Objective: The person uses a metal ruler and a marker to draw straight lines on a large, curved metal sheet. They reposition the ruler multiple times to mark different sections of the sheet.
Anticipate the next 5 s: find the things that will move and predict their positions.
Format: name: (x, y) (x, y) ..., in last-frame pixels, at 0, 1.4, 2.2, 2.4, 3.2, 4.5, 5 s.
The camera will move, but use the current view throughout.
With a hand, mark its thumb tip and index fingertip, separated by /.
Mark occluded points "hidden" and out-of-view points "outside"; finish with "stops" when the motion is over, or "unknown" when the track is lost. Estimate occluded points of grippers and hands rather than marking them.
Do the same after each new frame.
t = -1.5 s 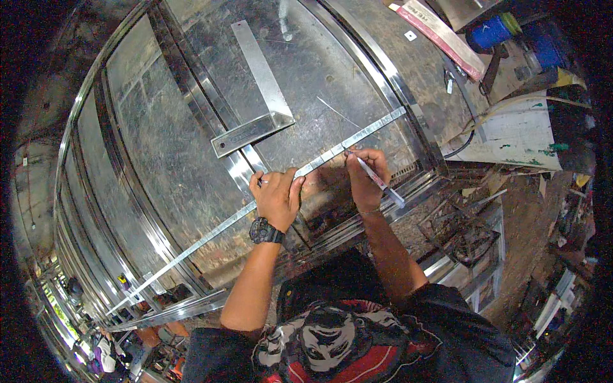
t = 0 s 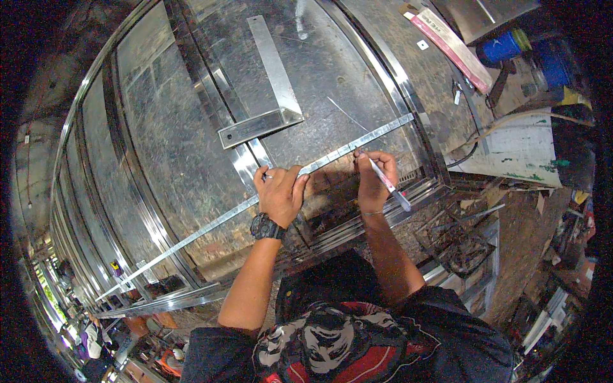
white marker pen with dark cap: (385, 180) (353, 190) (365, 184) (363, 182) (371, 180) (318, 210) (322, 214)
left hand: (304, 178)/(300, 169) (306, 177)/(302, 166) (307, 177)/(302, 163) (307, 176)/(302, 163) (306, 176)/(301, 164) (191, 241)/(188, 233) (190, 242)/(187, 234)
right hand: (362, 156)/(369, 156) (327, 172)/(335, 169) (339, 164)/(346, 162) (338, 165)/(344, 161) (347, 159)/(354, 158) (296, 187)/(304, 190) (297, 187)/(305, 190)

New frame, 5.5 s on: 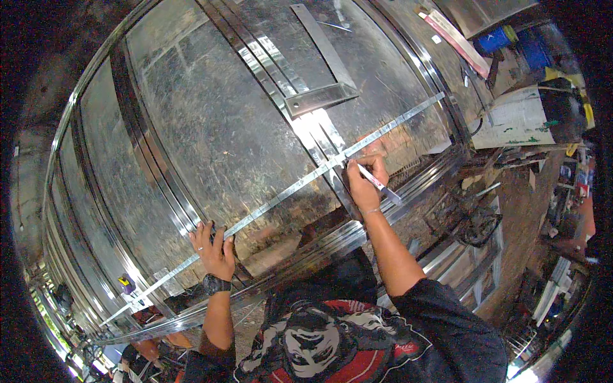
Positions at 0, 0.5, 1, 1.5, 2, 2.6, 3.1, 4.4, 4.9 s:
white marker pen with dark cap: (376, 182) (383, 183) (372, 184) (375, 186) (367, 185) (361, 188) (359, 189) (325, 212) (322, 214)
right hand: (351, 160)/(359, 162) (358, 159)/(365, 161) (345, 164)/(353, 166) (346, 167)/(354, 168) (338, 169)/(347, 171) (329, 173)/(339, 174) (328, 174)/(338, 174) (295, 199)/(303, 198) (293, 199)/(303, 197)

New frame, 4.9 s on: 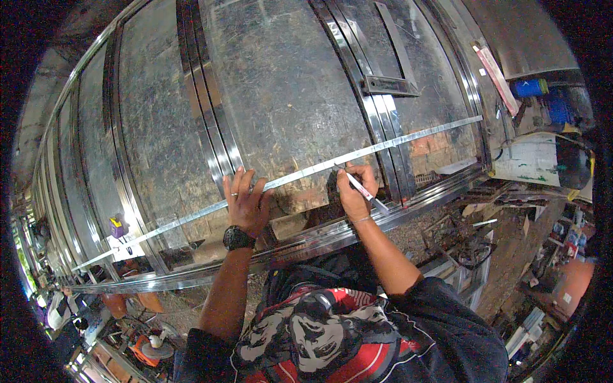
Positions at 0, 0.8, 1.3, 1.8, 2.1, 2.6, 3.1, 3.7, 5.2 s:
white marker pen with dark cap: (364, 191) (367, 192) (355, 193) (351, 193) (348, 194) (348, 194) (345, 195) (340, 196) (302, 216)
left hand: (268, 192)/(264, 181) (270, 191)/(264, 182) (272, 191)/(265, 180) (273, 190)/(265, 180) (273, 189)/(265, 179) (273, 190)/(265, 180) (274, 190)/(266, 179) (273, 189)/(266, 178) (187, 218)/(183, 204)
right hand: (340, 170)/(349, 171) (342, 170)/(350, 170) (331, 174)/(340, 173) (326, 175)/(335, 174) (323, 176)/(332, 175) (323, 177)/(331, 176) (318, 179)/(326, 179) (312, 180)/(320, 179) (284, 190)/(291, 193)

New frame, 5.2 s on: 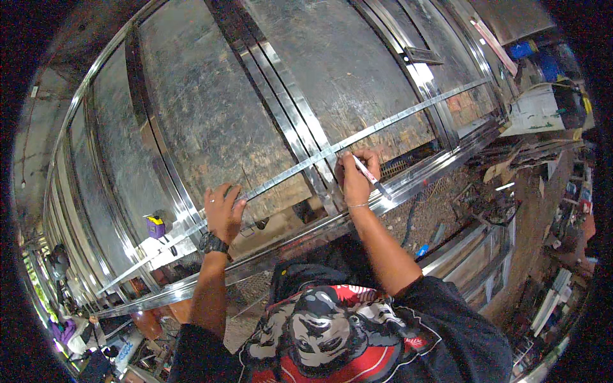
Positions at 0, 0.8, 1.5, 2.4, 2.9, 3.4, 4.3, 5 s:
white marker pen with dark cap: (369, 175) (359, 183) (360, 181) (351, 183) (349, 182) (350, 188) (349, 186) (343, 189)
left hand: (243, 201)/(237, 187) (220, 217)/(209, 200) (220, 213)/(211, 196) (224, 212)/(212, 195) (222, 213)/(213, 195) (222, 216)/(214, 197) (224, 211)/(212, 195) (224, 212)/(213, 194)
right hand: (348, 153)/(355, 155) (339, 159)/(347, 161) (338, 157)/(345, 158) (327, 162)/(335, 163) (324, 163)/(333, 164) (326, 168)/(333, 167) (324, 167)/(331, 165) (317, 170)/(325, 168)

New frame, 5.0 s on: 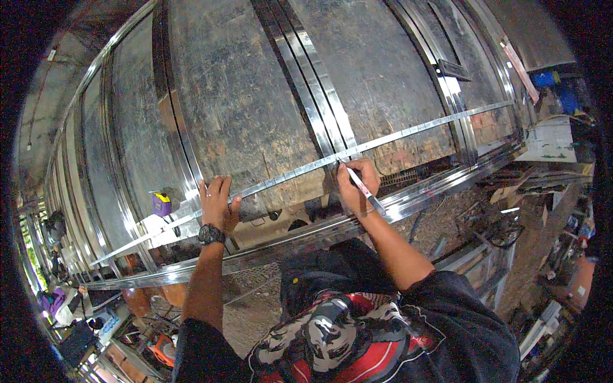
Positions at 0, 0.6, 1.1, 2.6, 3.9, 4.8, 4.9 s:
white marker pen with dark cap: (364, 190) (359, 190) (360, 190) (332, 197) (320, 197) (306, 195) (305, 196)
right hand: (340, 167)/(349, 166) (338, 167)/(347, 167) (340, 167)/(348, 168) (306, 181)/(310, 178) (292, 186)/(296, 183) (280, 191)/(284, 187) (279, 191)/(283, 187)

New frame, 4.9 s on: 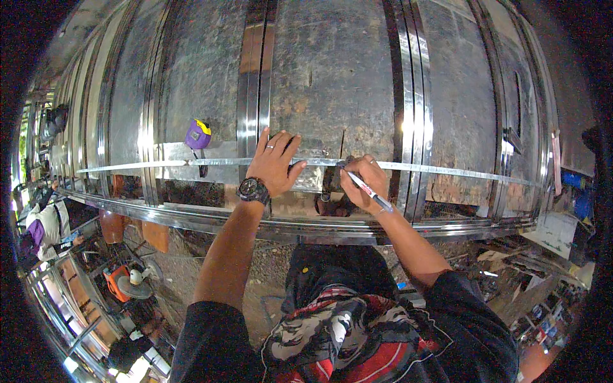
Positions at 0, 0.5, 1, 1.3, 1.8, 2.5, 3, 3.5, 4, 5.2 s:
white marker pen with dark cap: (368, 190) (368, 190) (376, 188) (334, 184) (327, 190) (324, 190) (325, 189) (320, 187) (319, 186) (348, 228)
left hand: (303, 162)/(297, 137) (304, 162)/(298, 137) (293, 159)/(293, 136) (249, 161)/(239, 143) (249, 167)/(241, 152) stops
right hand: (342, 174)/(350, 172) (343, 174)/(350, 172) (343, 169)/(351, 169) (305, 171)/(313, 168) (302, 171)/(309, 171) (300, 170)/(307, 171) (296, 170)/(305, 170) (293, 170)/(301, 169) (293, 166)/(301, 166) (330, 199)/(337, 201)

